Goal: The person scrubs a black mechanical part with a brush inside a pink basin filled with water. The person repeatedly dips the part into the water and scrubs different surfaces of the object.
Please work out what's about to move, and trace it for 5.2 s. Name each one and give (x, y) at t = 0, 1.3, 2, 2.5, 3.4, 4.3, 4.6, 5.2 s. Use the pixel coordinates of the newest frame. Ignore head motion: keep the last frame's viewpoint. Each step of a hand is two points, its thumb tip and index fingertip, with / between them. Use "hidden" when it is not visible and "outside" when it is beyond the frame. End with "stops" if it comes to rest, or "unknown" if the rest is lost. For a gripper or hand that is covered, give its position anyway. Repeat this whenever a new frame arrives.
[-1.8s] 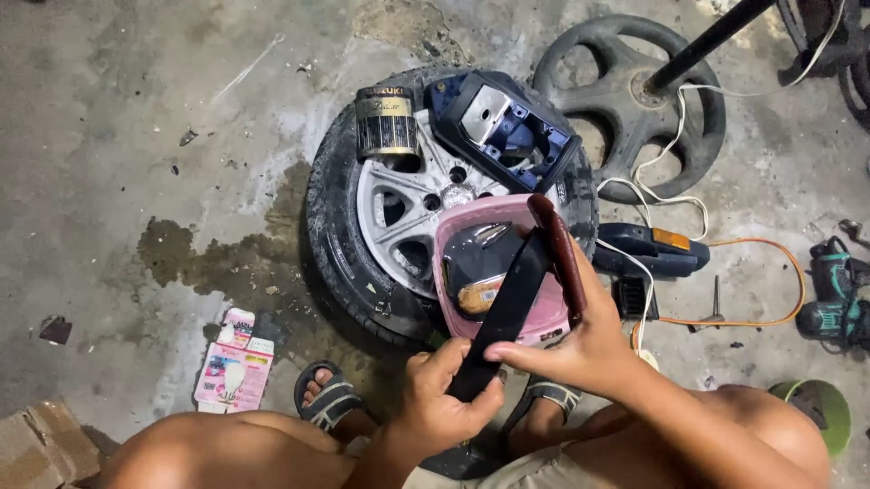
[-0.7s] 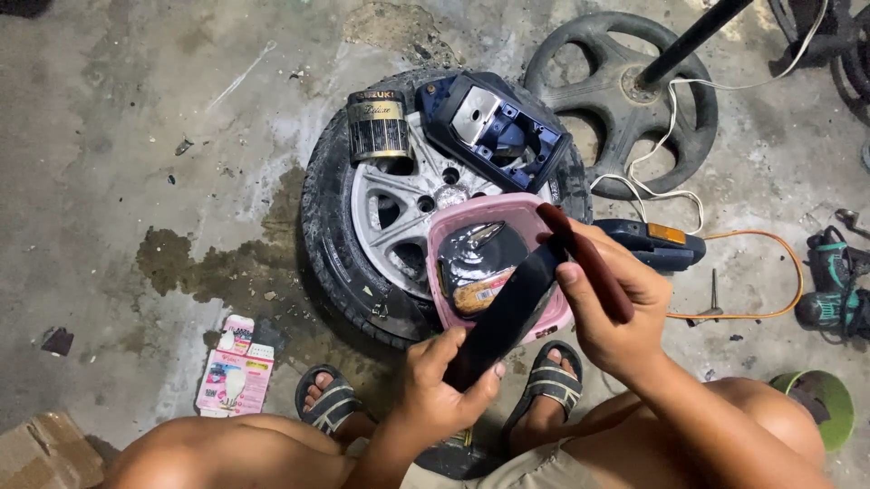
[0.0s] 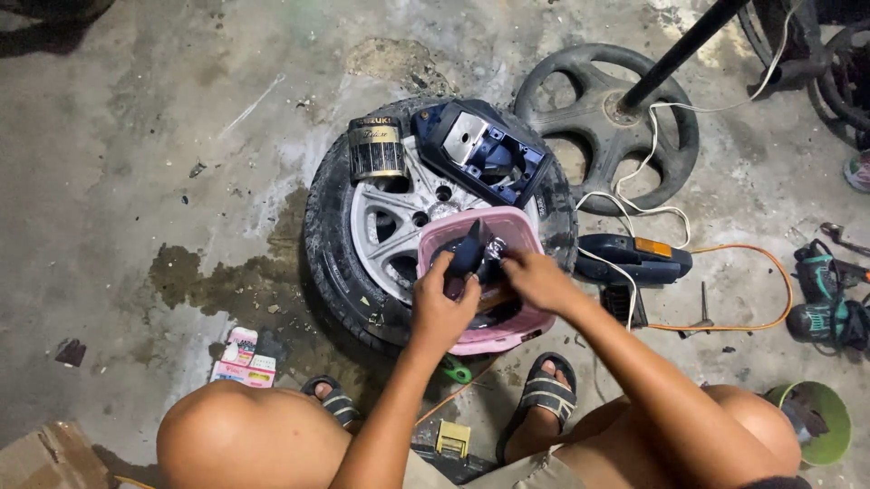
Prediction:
black plastic part: (465, 258) (473, 266) (475, 263) (477, 255) (481, 252) (489, 259) (488, 255) (480, 269)
left hand: (472, 279)/(465, 260) (480, 273)/(475, 271) (486, 272)/(490, 268) (482, 273)/(494, 267) (484, 289)/(473, 292) (493, 282)/(479, 290) (495, 296)/(482, 293) (488, 311)/(481, 289)
right hand: (503, 260)/(503, 257) (452, 263)/(487, 211) (431, 313)/(481, 243) (423, 330)/(479, 257) (443, 311)/(489, 245) (467, 267)/(512, 219) (466, 261)/(516, 208) (451, 279)/(498, 218)

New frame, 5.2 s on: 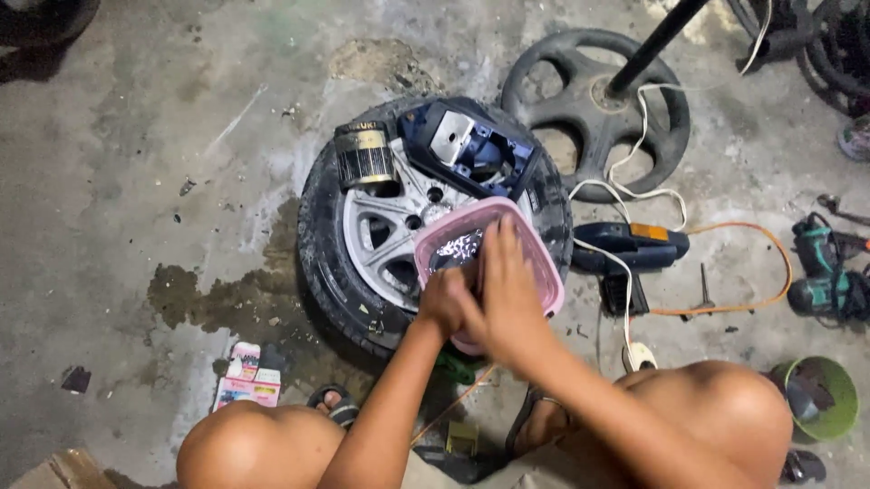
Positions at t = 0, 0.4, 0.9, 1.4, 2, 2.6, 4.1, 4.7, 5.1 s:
black plastic part: (476, 273) (475, 262) (476, 257) (476, 258) (479, 251) (464, 274) (464, 253) (470, 264) (470, 265)
reddish-brown sanding/scrubbing block: hidden hidden hidden hidden hidden hidden (491, 261) (486, 224) (491, 225)
left hand: (486, 315)/(478, 293) (487, 307)/(481, 292) (491, 279)/(489, 280) (488, 288)/(484, 286) (483, 280)/(478, 284) (478, 280)/(471, 284) (478, 272)/(457, 288) (481, 280)/(467, 289) (469, 283)/(467, 290)
right hand: (445, 290)/(489, 225) (436, 320)/(487, 246) (435, 322)/(491, 252) (435, 322)/(486, 246) (444, 303)/(488, 236) (466, 308)/(465, 256) (491, 279)/(497, 259) (481, 282)/(479, 235) (458, 284)/(483, 227)

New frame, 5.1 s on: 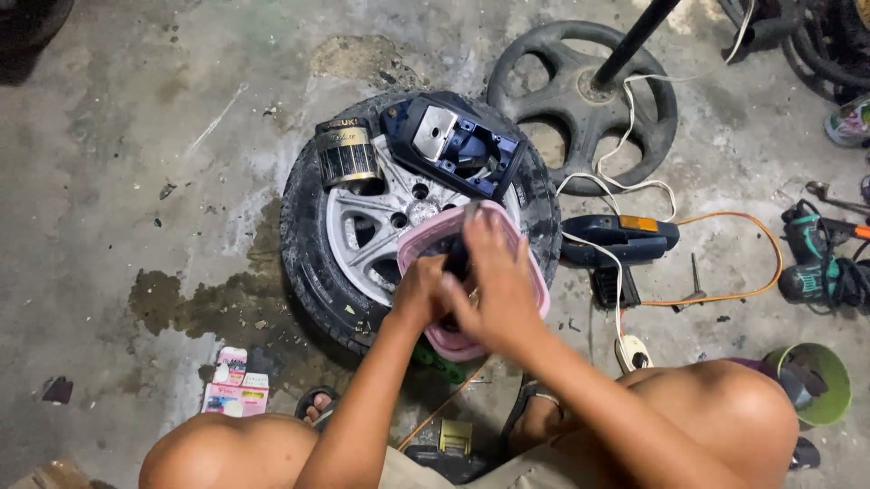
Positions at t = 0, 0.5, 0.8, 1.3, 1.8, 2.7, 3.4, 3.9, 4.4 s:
black plastic part: (455, 259) (457, 264) (459, 259) (461, 255) (453, 270) (462, 260) (451, 275) stops
reddish-brown sanding/scrubbing block: (472, 217) (474, 221) (477, 213) (474, 206) (460, 228) (467, 206) (457, 236) stops
left hand: (455, 278)/(453, 285) (459, 281)/(459, 283) (456, 279)/(454, 284) (452, 282)/(450, 282) (460, 281)/(458, 280) (447, 288)/(454, 269) (446, 272)/(445, 276) (444, 261)/(461, 267) (453, 275)/(452, 276)
right hand: (440, 280)/(464, 220) (442, 292)/(469, 230) (445, 278)/(471, 223) (446, 275)/(471, 216) (430, 307)/(450, 238) (432, 277)/(461, 213) (424, 318)/(449, 246) (429, 323)/(452, 249) (432, 317)/(450, 245)

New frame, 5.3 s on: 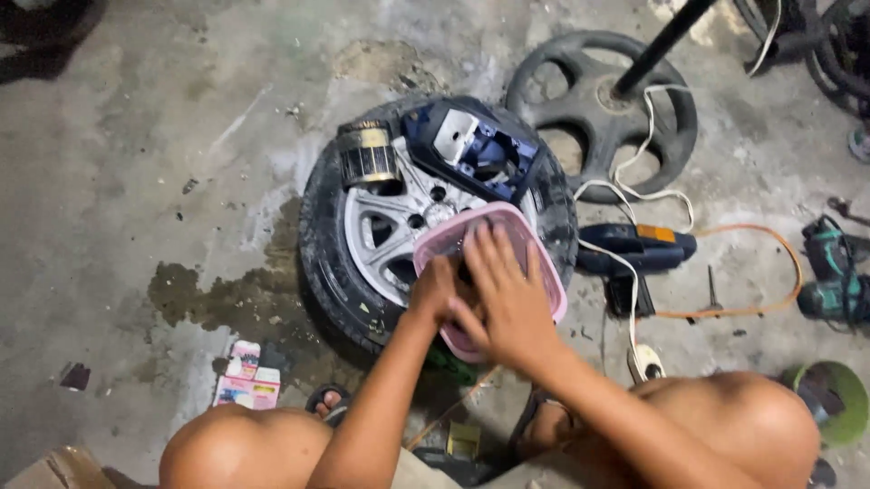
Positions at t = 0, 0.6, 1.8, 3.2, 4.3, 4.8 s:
black plastic part: (464, 276) (476, 257) (470, 249) (461, 259) stops
reddish-brown sanding/scrubbing block: (473, 230) (490, 210) hidden (485, 208) (486, 210) hidden
left hand: (474, 274)/(473, 278) (473, 278)/(469, 278) (484, 265)/(468, 253) (459, 269)/(464, 258) (461, 262)/(458, 230) (464, 279)/(465, 260)
right hand: (448, 304)/(465, 239) (463, 273)/(481, 216) (494, 282)/(502, 266) (441, 260)/(475, 210) (441, 277)/(476, 215) (444, 266)/(473, 209)

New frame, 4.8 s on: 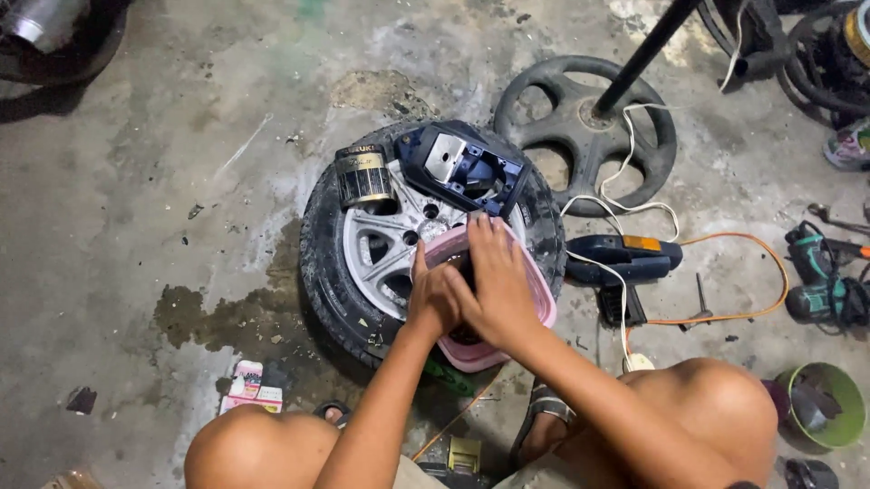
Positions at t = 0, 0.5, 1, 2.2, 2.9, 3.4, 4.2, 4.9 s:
left hand: (463, 290)/(465, 273) (464, 288)/(472, 275) (475, 281)/(481, 259) (486, 281)/(486, 268) (481, 285)/(486, 272) (487, 283)/(488, 271) (485, 283)/(497, 259) (475, 277)/(486, 269)
right hand: (442, 275)/(468, 222) (451, 261)/(476, 216) (435, 292)/(459, 231) (463, 295)/(482, 250) (435, 307)/(473, 243) (436, 306)/(474, 242) (433, 319)/(479, 249) (430, 322)/(470, 255)

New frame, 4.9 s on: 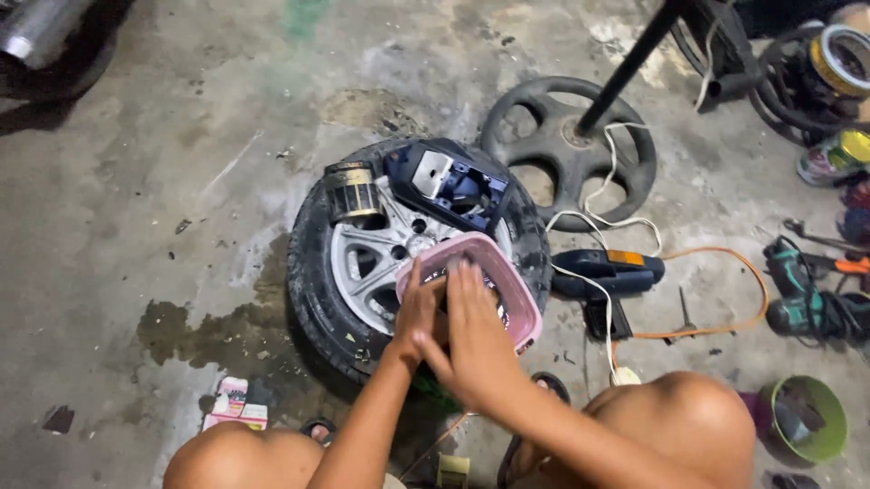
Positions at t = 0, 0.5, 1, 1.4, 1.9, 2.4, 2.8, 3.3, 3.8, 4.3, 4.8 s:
black plastic part: (443, 299) (458, 279) (453, 276) (449, 288) (452, 290) (447, 287) (447, 285) (452, 280) (448, 286) (448, 286) (453, 278)
reddish-brown sanding/scrubbing block: (454, 265) (465, 264) (475, 263) (463, 259) (465, 259) (457, 255) (456, 255) (455, 255) (454, 256) hidden hidden
left hand: (457, 294)/(468, 286) (472, 302)/(463, 295) (465, 299)/(448, 308) (463, 312)/(453, 312) (468, 310)/(456, 308) (468, 302)/(454, 301) (471, 300)/(448, 307) (472, 300)/(449, 307) (471, 302)/(450, 308) (472, 298)/(450, 306) (465, 300)/(449, 307)
right hand: (411, 340)/(450, 272) (470, 286)/(466, 274) (482, 287)/(472, 255) (472, 319)/(454, 264) (474, 309)/(454, 261) (476, 296)/(443, 270) (475, 296)/(450, 259) (479, 271)/(455, 252) (474, 281)/(444, 267) (480, 289)/(448, 261) (485, 270)/(458, 245)

